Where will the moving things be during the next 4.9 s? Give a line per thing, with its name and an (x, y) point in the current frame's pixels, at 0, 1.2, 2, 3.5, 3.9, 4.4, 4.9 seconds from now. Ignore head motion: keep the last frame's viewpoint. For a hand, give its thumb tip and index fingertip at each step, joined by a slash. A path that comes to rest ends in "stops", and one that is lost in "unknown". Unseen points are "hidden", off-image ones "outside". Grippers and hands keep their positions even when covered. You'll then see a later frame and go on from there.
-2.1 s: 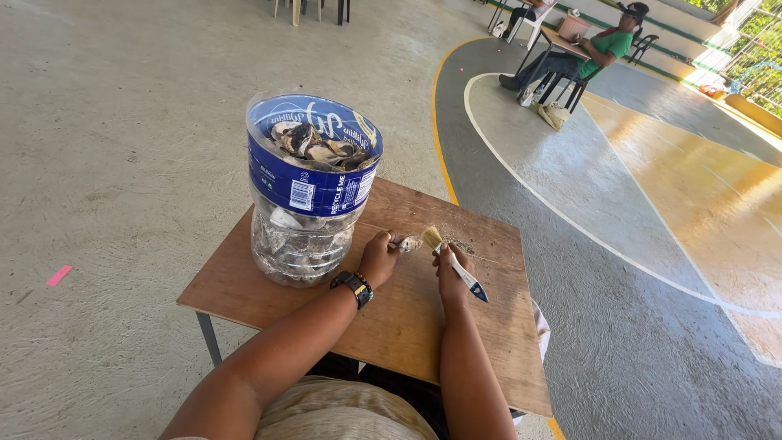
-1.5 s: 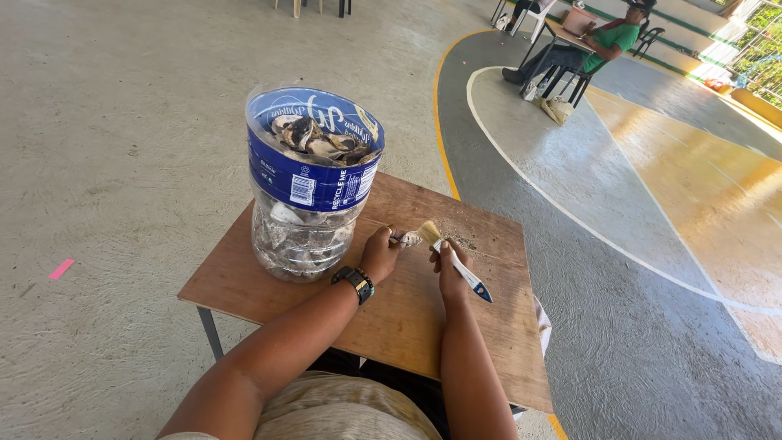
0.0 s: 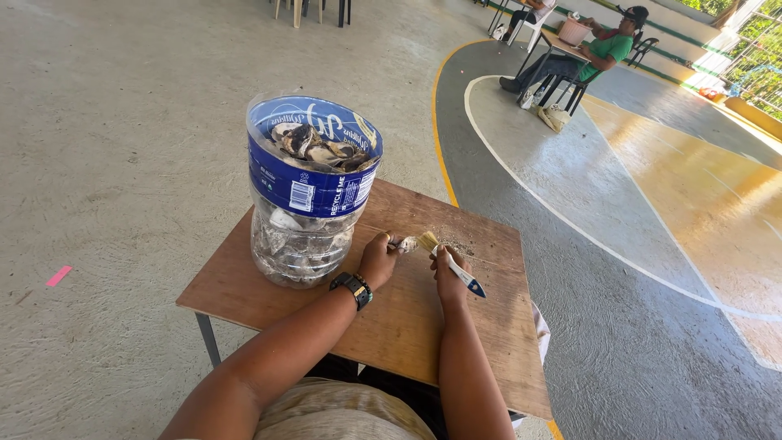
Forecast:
paintbrush with white and blue handle: (453, 264) (442, 266) (450, 266) (444, 264) (437, 267) (438, 265) (443, 262)
right hand: (442, 245)/(434, 250) (427, 248)/(418, 260) (434, 245)/(424, 257) (433, 248)/(427, 260) (422, 250)/(418, 263) (426, 247)/(420, 261) (432, 247)/(428, 258)

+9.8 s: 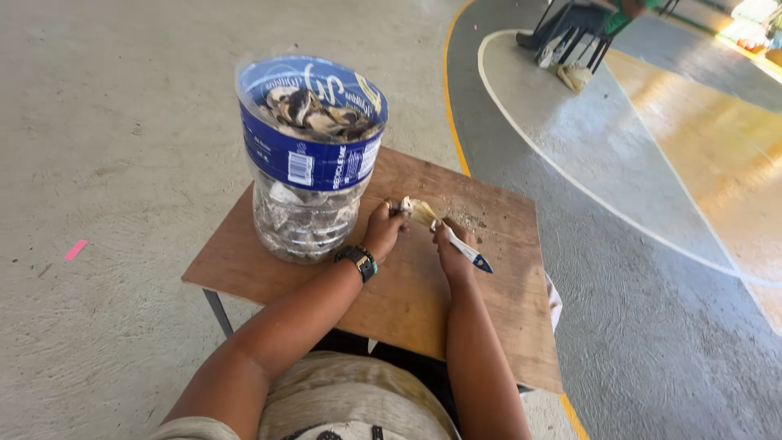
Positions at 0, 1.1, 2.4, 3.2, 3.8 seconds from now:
paintbrush with white and blue handle: (452, 238) (469, 236) (454, 239) (467, 239) (457, 241)
left hand: (407, 213)/(406, 212) (410, 208)/(411, 207) (411, 214)/(412, 196) (416, 218)/(420, 200) (416, 223)/(420, 205)
right hand: (439, 222)/(434, 231) (459, 215)/(454, 226) (435, 220)/(435, 227) (455, 218)/(450, 220) (441, 220)/(434, 220)

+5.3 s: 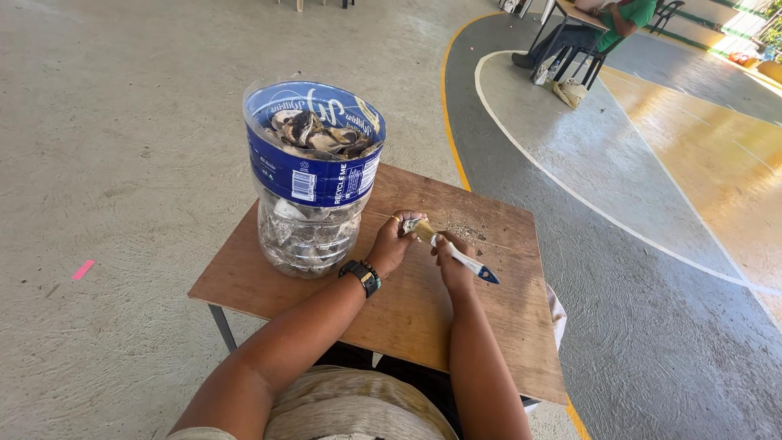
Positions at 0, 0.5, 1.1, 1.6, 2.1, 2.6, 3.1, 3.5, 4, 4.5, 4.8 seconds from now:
right hand: (439, 235)/(432, 236) (438, 237)/(429, 239) (437, 238)/(431, 237) (433, 237)/(428, 233) (436, 238)/(430, 235) (434, 237)/(429, 236) (443, 235)/(433, 232) (448, 232)/(438, 244) (449, 230)/(440, 241) (452, 230)/(444, 239) (459, 234)/(455, 242)

